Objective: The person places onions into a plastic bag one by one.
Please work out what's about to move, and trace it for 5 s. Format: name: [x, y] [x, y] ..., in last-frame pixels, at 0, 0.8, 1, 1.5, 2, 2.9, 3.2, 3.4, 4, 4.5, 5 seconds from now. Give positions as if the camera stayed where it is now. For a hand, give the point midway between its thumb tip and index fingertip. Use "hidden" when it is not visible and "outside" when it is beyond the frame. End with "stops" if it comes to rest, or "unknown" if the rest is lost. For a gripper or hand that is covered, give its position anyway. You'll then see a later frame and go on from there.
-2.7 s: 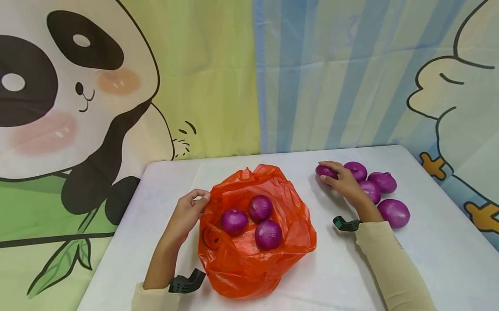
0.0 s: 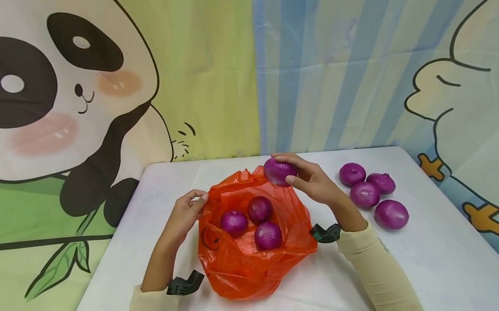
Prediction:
purple onion: [280, 171] [262, 197] [265, 193] [260, 205] [258, 211] [252, 249] stops
right hand: [279, 170] [261, 196] [266, 193] [257, 205] [250, 212] [249, 218] [250, 219] unknown

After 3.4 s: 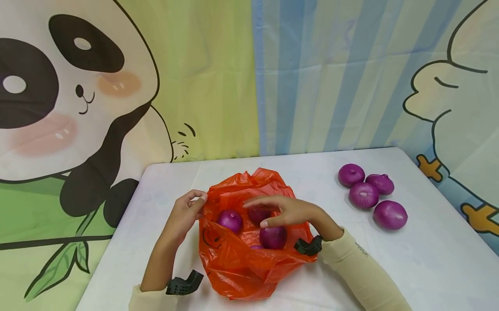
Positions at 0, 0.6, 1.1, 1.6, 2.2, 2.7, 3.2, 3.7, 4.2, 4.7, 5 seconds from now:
purple onion: [390, 215] [390, 215] [390, 215] [390, 215] [390, 215] [390, 215] [390, 215] [390, 215] [391, 216] [392, 211] [387, 204]

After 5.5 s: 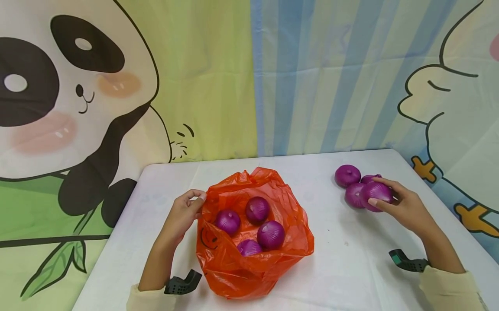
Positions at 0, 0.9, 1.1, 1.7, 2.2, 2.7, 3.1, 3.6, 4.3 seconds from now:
purple onion: [377, 195] [350, 182] [346, 178] [320, 172] [286, 175] [259, 197] [260, 199] [250, 216] [244, 230]
right hand: [373, 190] [347, 176] [342, 171] [317, 165] [281, 170] [253, 195] [254, 197] [241, 218] [243, 220]

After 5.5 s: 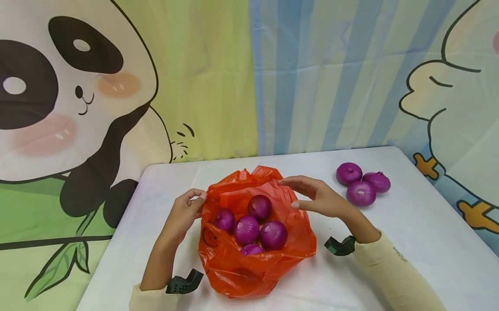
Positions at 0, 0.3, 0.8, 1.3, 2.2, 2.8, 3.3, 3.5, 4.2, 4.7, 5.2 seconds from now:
purple onion: [361, 194] [361, 194] [361, 194] [361, 194] [360, 193] [359, 193] [358, 192] [353, 193] [347, 195] [341, 188] [332, 184]
right hand: [286, 196] [301, 190] [325, 193] [350, 185] [361, 188] [357, 191] [352, 193] [346, 194] [341, 195] [334, 190] [325, 184]

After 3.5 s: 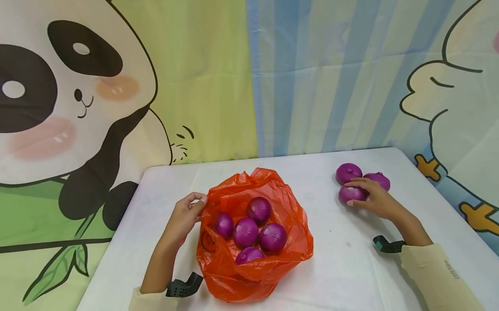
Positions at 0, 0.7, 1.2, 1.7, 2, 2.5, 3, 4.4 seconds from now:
purple onion: [352, 194] [346, 197] [340, 190] [331, 185] [322, 182] [306, 176] [288, 176] [252, 205]
right hand: [346, 196] [341, 197] [334, 191] [325, 186] [317, 184] [302, 178] [284, 178] [245, 206]

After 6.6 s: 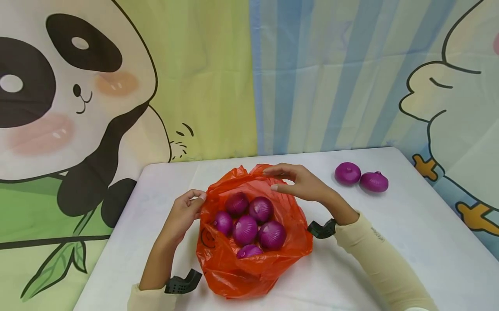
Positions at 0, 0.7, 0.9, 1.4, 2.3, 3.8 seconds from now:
purple onion: [348, 174] [348, 174] [348, 174] [348, 174] [338, 170] [323, 168]
right hand: [267, 182] [296, 172] [310, 162] [338, 154] [334, 166] [319, 166]

